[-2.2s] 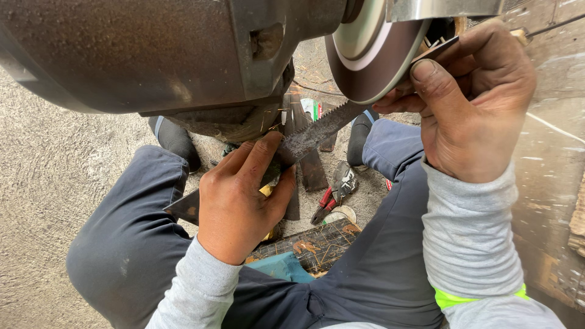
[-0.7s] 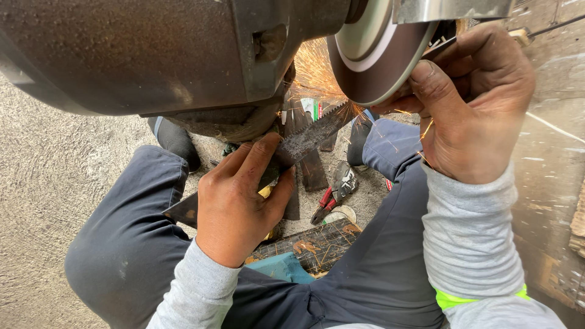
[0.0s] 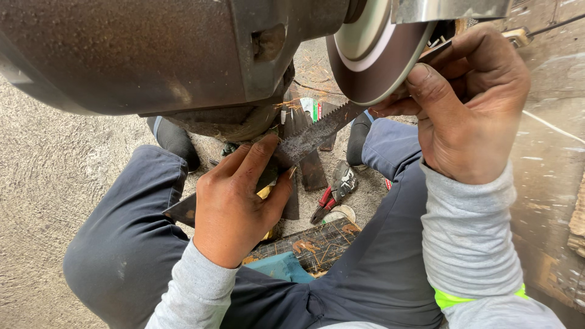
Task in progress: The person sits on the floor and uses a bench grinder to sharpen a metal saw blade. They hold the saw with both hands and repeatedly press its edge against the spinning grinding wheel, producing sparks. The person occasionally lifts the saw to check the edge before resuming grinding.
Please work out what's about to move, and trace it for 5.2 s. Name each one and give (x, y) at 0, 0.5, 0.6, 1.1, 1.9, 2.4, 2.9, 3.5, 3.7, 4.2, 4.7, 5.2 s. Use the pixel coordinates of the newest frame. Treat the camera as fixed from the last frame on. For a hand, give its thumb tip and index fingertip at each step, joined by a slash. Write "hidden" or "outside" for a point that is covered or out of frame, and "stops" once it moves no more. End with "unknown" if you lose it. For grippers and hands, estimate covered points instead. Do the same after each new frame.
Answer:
right hand: (419, 66)/(434, 60) (413, 64)/(429, 61) (416, 64)/(431, 59) (414, 65)/(429, 62) (414, 65)/(428, 63) (411, 69)/(425, 67) (411, 66)/(424, 62) (410, 68)/(421, 67) (408, 68)/(420, 61) (407, 70)/(416, 67) stops

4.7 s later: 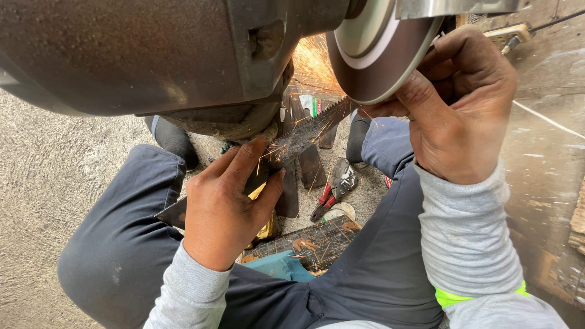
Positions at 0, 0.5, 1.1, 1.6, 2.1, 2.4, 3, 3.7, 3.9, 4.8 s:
dark metal saw blade: (292, 144) (291, 145) (289, 145) (289, 146) (288, 149) (290, 149) (310, 143) (295, 139) (291, 139) (289, 138)
left hand: (278, 173)/(263, 139) (277, 175)/(262, 140) (276, 172)/(261, 140) (276, 176)/(261, 142) (277, 176)/(262, 144) (277, 178)/(262, 144) (295, 173)/(306, 117) (280, 164)/(292, 112) stops
right hand: (402, 68)/(417, 63) (404, 71)/(416, 66) (397, 75)/(412, 62) (399, 75)/(414, 68) (396, 77)/(409, 70) (404, 70)/(402, 70) (428, 85)/(418, 84) (417, 78)/(422, 75) (415, 79)/(419, 75) (410, 73)/(420, 71)

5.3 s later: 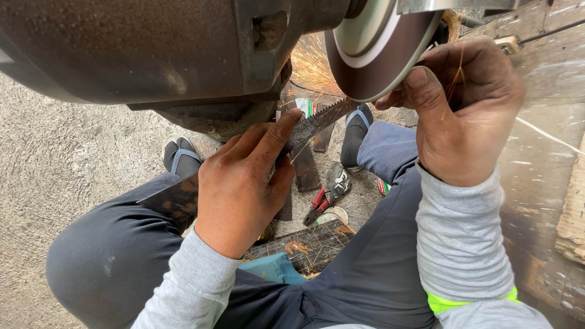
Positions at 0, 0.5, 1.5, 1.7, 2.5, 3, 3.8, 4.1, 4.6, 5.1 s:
left hand: (282, 160)/(295, 107) (282, 162)/(294, 109) (282, 161)/(294, 111) (282, 162)/(295, 112) (284, 166)/(293, 116) (284, 165)/(294, 114) (284, 166)/(293, 116) (283, 161)/(293, 114) (281, 166)/(292, 119) (281, 164)/(289, 120)
right hand: (418, 72)/(425, 70) (416, 71)/(424, 68) (412, 72)/(421, 71) (408, 69)/(418, 71) (410, 72)/(418, 73) (405, 73)/(417, 72) (410, 78)/(415, 72) (403, 75)/(413, 71) (406, 78)/(410, 73) (401, 80)/(411, 72)

